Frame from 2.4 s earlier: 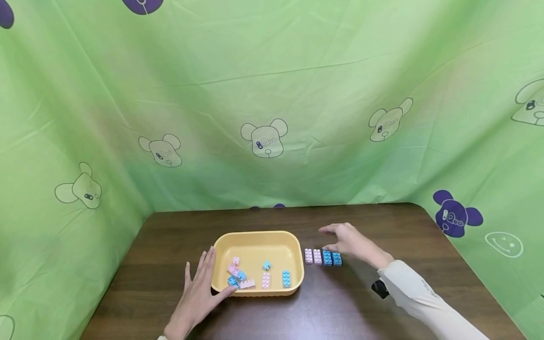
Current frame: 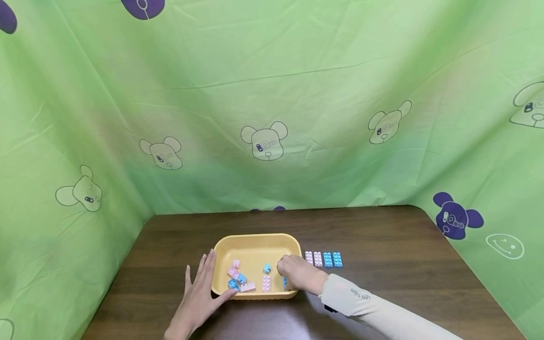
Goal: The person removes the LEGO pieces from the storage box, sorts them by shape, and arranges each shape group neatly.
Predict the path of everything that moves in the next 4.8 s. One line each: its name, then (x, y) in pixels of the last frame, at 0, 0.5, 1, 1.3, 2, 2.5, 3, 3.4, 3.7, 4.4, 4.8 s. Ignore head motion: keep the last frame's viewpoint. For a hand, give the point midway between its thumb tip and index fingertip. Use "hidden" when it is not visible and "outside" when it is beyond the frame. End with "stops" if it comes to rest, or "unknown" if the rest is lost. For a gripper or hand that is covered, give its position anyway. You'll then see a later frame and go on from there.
blue rectangular LEGO brick: (285, 281) (289, 270) (300, 254) (315, 247) (347, 254) (348, 258) stops
right hand: (304, 280) (303, 272) (310, 255) (325, 247) (358, 256) (359, 261) (359, 261) (356, 254) (342, 246) (289, 253) (277, 272)

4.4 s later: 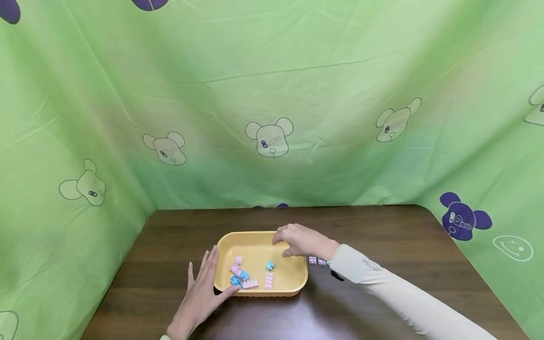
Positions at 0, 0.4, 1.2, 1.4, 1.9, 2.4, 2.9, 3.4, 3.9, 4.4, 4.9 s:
pink rectangular LEGO brick: (269, 280) (269, 280) hidden hidden hidden (274, 267) (292, 259) (317, 252) (344, 253) (361, 254) (363, 256)
right hand: (292, 251) (280, 270) (280, 281) (280, 281) (282, 278) (288, 269) (304, 260) (327, 252) (354, 256) (371, 257) (373, 260)

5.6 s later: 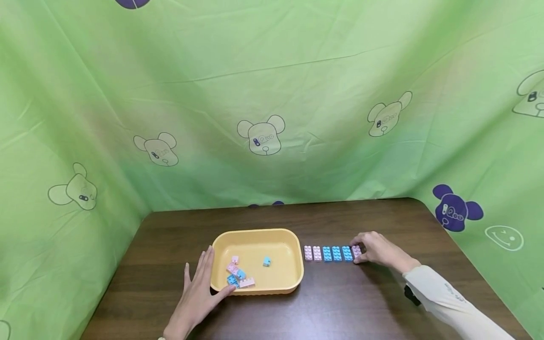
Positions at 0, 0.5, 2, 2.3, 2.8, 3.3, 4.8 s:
right hand: (366, 255) (368, 253) (292, 243) (276, 251) (257, 259) (258, 279) (265, 275)

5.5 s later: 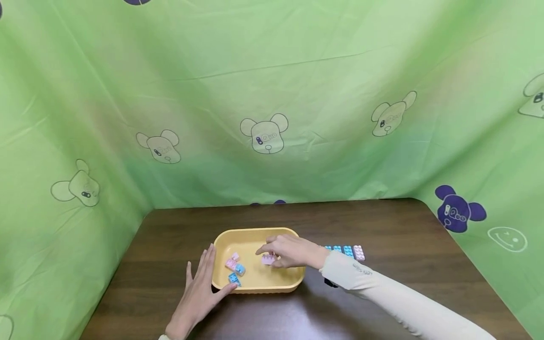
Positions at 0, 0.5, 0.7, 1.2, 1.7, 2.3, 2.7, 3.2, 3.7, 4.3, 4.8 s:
pink rectangular LEGO brick: (269, 259) (282, 253) (290, 250) (307, 247) (327, 246) (350, 248) (366, 250) (370, 252) stops
right hand: (280, 261) (295, 254) (301, 251) (313, 253) (333, 248) (358, 251) (372, 255) (379, 257) (378, 257) (375, 244) (333, 234)

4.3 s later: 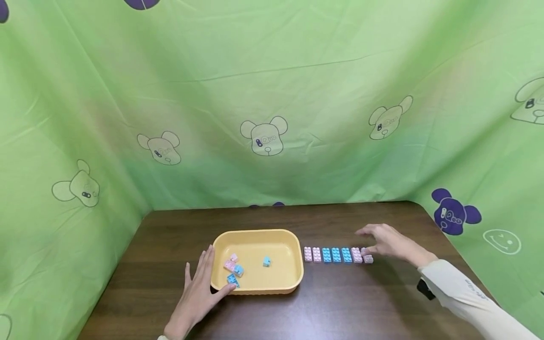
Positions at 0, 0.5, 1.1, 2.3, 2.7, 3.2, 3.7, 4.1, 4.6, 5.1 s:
blue rectangular LEGO brick: (232, 280) (232, 280) (232, 280) (232, 280) (231, 280) (229, 279) (238, 270) (248, 268) (262, 262) (282, 255)
right hand: (372, 245) (331, 235) (288, 245) (249, 283) (248, 283) (244, 282) (252, 272) (262, 272) (274, 264) (293, 258)

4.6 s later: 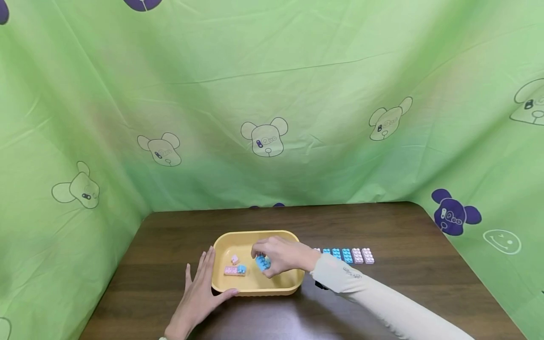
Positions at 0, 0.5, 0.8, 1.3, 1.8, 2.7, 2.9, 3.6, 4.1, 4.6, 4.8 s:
blue rectangular LEGO brick: (264, 263) (283, 256) (299, 251) (333, 252) (361, 252) (378, 254) stops
right hand: (275, 265) (294, 259) (309, 254) (341, 254) (370, 255) (389, 258) (388, 258) (378, 244) (334, 238) (294, 248) (287, 253)

